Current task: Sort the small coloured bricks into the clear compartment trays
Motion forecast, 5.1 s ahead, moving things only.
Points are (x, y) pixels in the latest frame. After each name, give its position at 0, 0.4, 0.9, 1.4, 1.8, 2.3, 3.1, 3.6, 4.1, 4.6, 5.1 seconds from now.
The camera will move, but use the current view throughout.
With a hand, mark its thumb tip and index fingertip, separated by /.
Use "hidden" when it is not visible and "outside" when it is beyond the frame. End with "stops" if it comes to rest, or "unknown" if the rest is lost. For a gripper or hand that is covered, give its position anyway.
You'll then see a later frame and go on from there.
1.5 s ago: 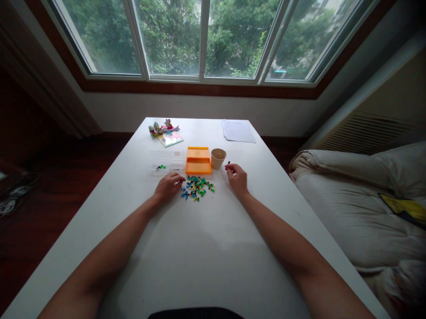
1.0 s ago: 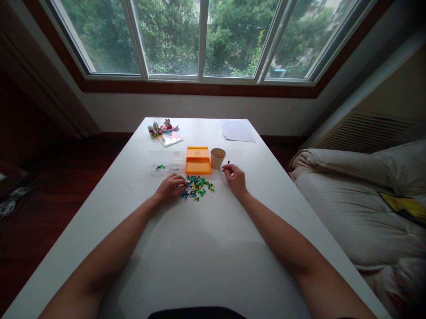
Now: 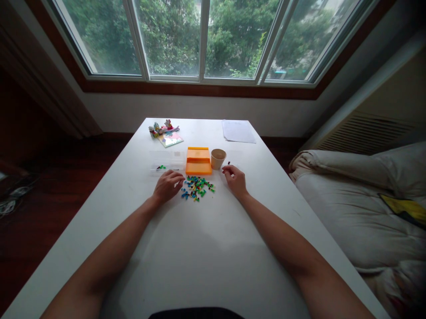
left hand: (182, 181)/(185, 181) (180, 179)/(184, 178) (184, 179)/(186, 179) (183, 175)/(184, 175) (172, 165)/(173, 164) (171, 172)/(171, 172) (174, 166)/(173, 167) (160, 164)/(159, 163) (161, 168)/(158, 166) stops

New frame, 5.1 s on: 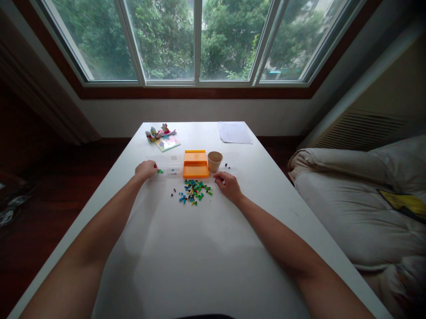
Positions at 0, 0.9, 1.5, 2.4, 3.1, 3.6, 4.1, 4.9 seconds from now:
left hand: (159, 171)/(156, 170) (187, 181)/(189, 182) (184, 180)/(186, 182) (184, 183)/(186, 182) (183, 183)/(184, 183) (181, 179)/(183, 179) (155, 167)/(156, 166) (179, 188)/(180, 188)
right hand: (218, 180)/(213, 178) (206, 187)/(202, 187) (197, 193)/(194, 191) (197, 197)/(196, 198) (207, 184)/(205, 185) (229, 167)/(225, 166) (225, 171)/(221, 171) (222, 172)/(218, 173)

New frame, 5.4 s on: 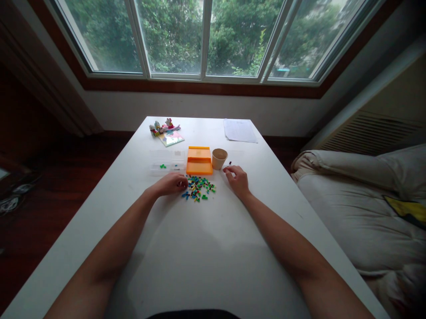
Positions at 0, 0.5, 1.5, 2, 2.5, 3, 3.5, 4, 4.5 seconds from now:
small blue brick: hidden (186, 181) (180, 165) hidden hidden hidden hidden hidden hidden
left hand: (184, 187)/(187, 189) (185, 184)/(187, 185) (179, 167)/(181, 165) (187, 169)/(189, 165) (186, 166)/(188, 166) (183, 163)/(184, 162) (179, 165)/(179, 164) stops

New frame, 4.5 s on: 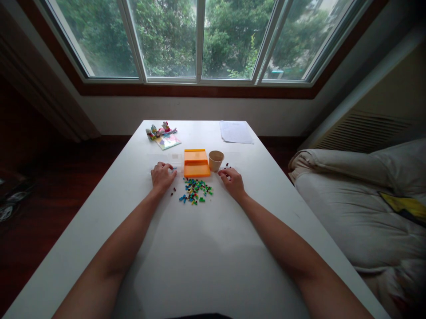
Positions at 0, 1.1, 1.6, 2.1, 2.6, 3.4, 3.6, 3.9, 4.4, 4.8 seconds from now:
left hand: (175, 171)/(172, 169) (180, 173)/(180, 174) (172, 167)/(172, 168) (174, 170)/(175, 170) (174, 170)/(175, 169) (174, 170)/(175, 169) (175, 170)/(176, 169) (184, 174)/(186, 175) (188, 180)/(189, 181) (187, 180)/(188, 180)
right hand: (222, 174)/(219, 175) (222, 174)/(219, 175) (220, 175)/(217, 176) (212, 182)/(209, 175) (211, 184)/(208, 175) (209, 188)/(208, 188) (211, 186)/(209, 187) (215, 185)/(211, 184) (218, 182)/(214, 182) (215, 185)/(212, 182)

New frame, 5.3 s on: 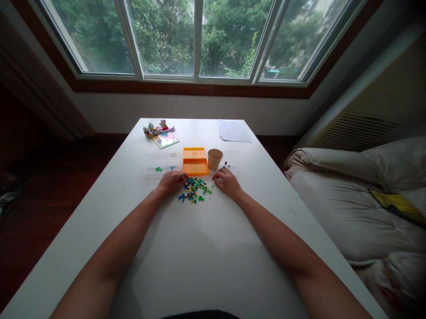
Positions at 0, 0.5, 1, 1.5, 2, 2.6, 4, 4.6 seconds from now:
small dark brick: (214, 182) (224, 173) (233, 165) stops
left hand: (187, 179)/(187, 179) (187, 179)/(188, 179) (187, 179)/(187, 180) (186, 179)/(186, 179) (185, 179)/(186, 179) (186, 180)/(186, 180) (192, 181)/(194, 179) (203, 196)/(202, 193)
right hand: (216, 179)/(214, 179) (223, 170)/(222, 172) (216, 184)/(214, 184) (216, 186)/(214, 186) (213, 183)/(212, 184) (210, 183)/(210, 183) (219, 175)/(216, 174) (215, 179)/(213, 178)

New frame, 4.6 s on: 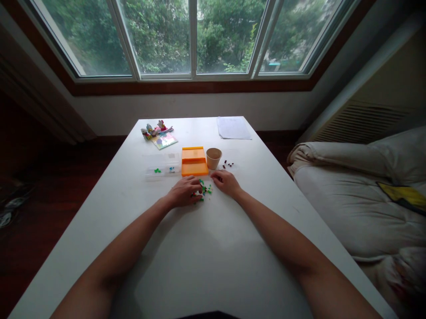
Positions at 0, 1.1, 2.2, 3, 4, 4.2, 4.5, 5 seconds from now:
green brick: (202, 199) (202, 199) (201, 198) (178, 173) hidden hidden hidden hidden
left hand: (201, 197)/(201, 195) (156, 163)/(156, 163) (199, 201)/(202, 199) (177, 175)/(177, 175) (154, 168)/(153, 164) (154, 168)/(154, 164) (156, 168)/(157, 164) (183, 181)/(186, 182)
right hand: (214, 179)/(211, 178) (213, 179)/(210, 178) (213, 179)/(210, 178) (213, 179)/(210, 178) (212, 181)/(209, 181) (211, 183)/(204, 180) stops

